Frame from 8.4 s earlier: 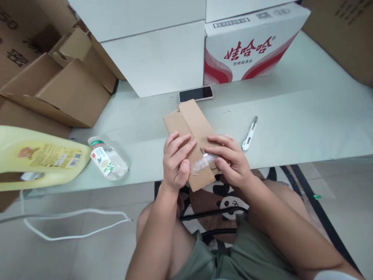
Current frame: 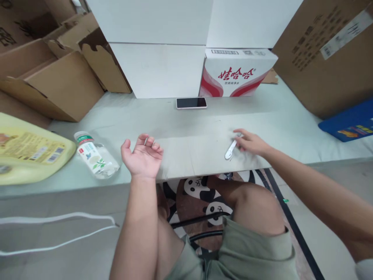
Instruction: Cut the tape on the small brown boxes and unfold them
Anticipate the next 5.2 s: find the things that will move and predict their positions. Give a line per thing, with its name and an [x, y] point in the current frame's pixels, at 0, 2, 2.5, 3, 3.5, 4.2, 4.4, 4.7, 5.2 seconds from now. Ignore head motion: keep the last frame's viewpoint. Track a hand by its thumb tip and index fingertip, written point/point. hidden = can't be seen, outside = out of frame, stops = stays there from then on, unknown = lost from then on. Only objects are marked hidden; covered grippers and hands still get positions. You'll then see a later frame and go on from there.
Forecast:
white utility knife: [232, 148] [247, 133] [225, 132] [240, 127] [252, 152] [250, 158] [251, 154] stops
small brown cardboard box: [52, 86] [208, 142] [199, 154] [206, 152] [205, 141] [200, 138] [198, 139] [201, 139] [204, 143]
left hand: [124, 136]/[143, 138] [125, 141]/[135, 135] [161, 151]/[163, 132] [168, 148]/[171, 142] [177, 144]/[176, 142] [177, 143]/[168, 133] [180, 146]/[165, 134] [184, 148]/[165, 127] [183, 147]/[181, 135]
right hand: [236, 139]/[236, 136] [217, 140]/[231, 135] [218, 131]/[208, 137] [232, 129]/[218, 120] [233, 154]/[224, 142] [238, 148]/[242, 129] [236, 148]/[242, 126] [236, 148]/[245, 119] [239, 153]/[229, 141]

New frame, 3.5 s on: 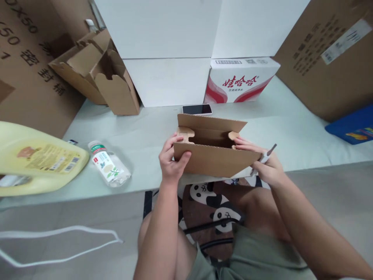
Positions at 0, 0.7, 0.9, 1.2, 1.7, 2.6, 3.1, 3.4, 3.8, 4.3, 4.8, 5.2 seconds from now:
white utility knife: [264, 159] [263, 164] [262, 160] [263, 155] [261, 158] [261, 170] [257, 175] [264, 172] [250, 159] [257, 153] [287, 161] [242, 172]
small brown cardboard box: [214, 148] [217, 142] [216, 143] [219, 144] [218, 149] [213, 130] [217, 147] [212, 151] [209, 151] [216, 153] [225, 150] [223, 146]
left hand: [190, 152]/[188, 150] [189, 151]/[179, 141] [192, 154]/[177, 142] [196, 156]/[177, 136] [195, 154]/[192, 142] [186, 146]/[190, 157] [194, 153]/[187, 142] [195, 157]/[200, 141] [196, 166]/[198, 145] [205, 173]/[205, 150] [223, 162]/[219, 147] [222, 164]/[220, 147]
right hand: [244, 160]/[235, 149] [249, 155]/[253, 136] [247, 154]/[252, 132] [247, 154]/[254, 125] [250, 160]/[240, 148] [248, 169]/[238, 146] [240, 177]/[229, 168] [253, 169]/[242, 164] [252, 149]/[253, 154] [269, 155]/[255, 141] [281, 163]/[278, 152] [234, 165]/[230, 165]

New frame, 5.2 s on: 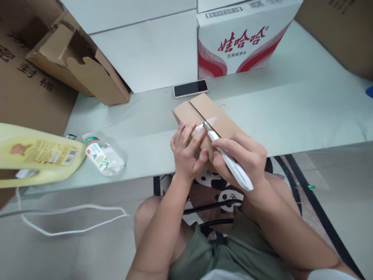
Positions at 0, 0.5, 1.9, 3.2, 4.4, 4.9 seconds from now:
white utility knife: [227, 158] [228, 159] [259, 135] [243, 126] stops
small brown cardboard box: [209, 128] [210, 129] [193, 130] [194, 125] [189, 149] [197, 129]
left hand: [206, 149]/[205, 129] [206, 149]/[206, 129] [173, 142]/[173, 131] [155, 139]/[159, 132] [138, 137]/[143, 141] [159, 142]/[153, 132]
right hand: [216, 150]/[212, 150] [217, 148]/[213, 150] [248, 126]/[247, 123] [217, 145]/[221, 128] [254, 123]/[246, 126] [227, 129]/[223, 129]

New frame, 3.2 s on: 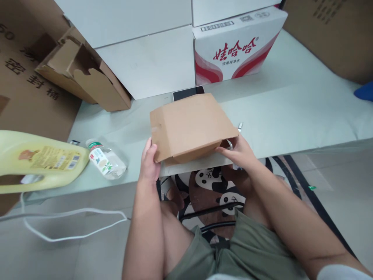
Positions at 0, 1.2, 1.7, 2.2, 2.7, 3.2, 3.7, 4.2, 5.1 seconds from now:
small brown cardboard box: [192, 128] [187, 151] [195, 132] [201, 131] [195, 146] [196, 158] [195, 157] [198, 144] [332, 32]
left hand: [156, 143]/[160, 136] [140, 141]/[145, 145] [160, 145]/[155, 136] [161, 151]/[162, 137] [143, 145]/[141, 133] [148, 143]/[142, 130] [153, 143]/[140, 138] [162, 147]/[159, 145] [156, 138]/[154, 137]
right hand: [215, 147]/[218, 130] [248, 125]/[242, 128] [224, 132]/[221, 132] [234, 130]/[233, 130] [234, 136]/[227, 126] [225, 139]/[219, 137] [226, 138]/[220, 136] [231, 139]/[225, 138] [317, 75]/[330, 71]

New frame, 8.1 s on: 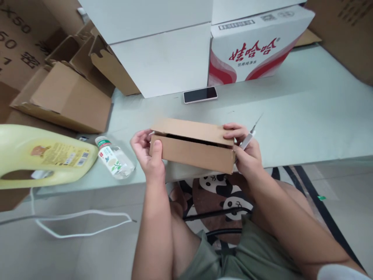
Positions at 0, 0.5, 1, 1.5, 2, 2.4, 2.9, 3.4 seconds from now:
white utility knife: [248, 137] [263, 131] [241, 153] [260, 142] [242, 146] [249, 144] [263, 148] [250, 162]
small brown cardboard box: [194, 145] [184, 139] [184, 127] [212, 125] [206, 136] [197, 146] [201, 145] [201, 145]
left hand: [158, 140]/[145, 131] [143, 139]/[144, 132] [152, 136]/[171, 141] [188, 140]/[192, 151] [179, 143]/[173, 135] [179, 152]/[183, 135] [183, 152]/[188, 135] [187, 153]/[191, 136]
right hand: [229, 144]/[224, 140] [243, 139]/[237, 124] [219, 164]/[216, 130] [235, 153]/[225, 135] [227, 157]/[211, 144] [227, 150]/[218, 142] [267, 135]/[255, 124] [225, 150]/[215, 141]

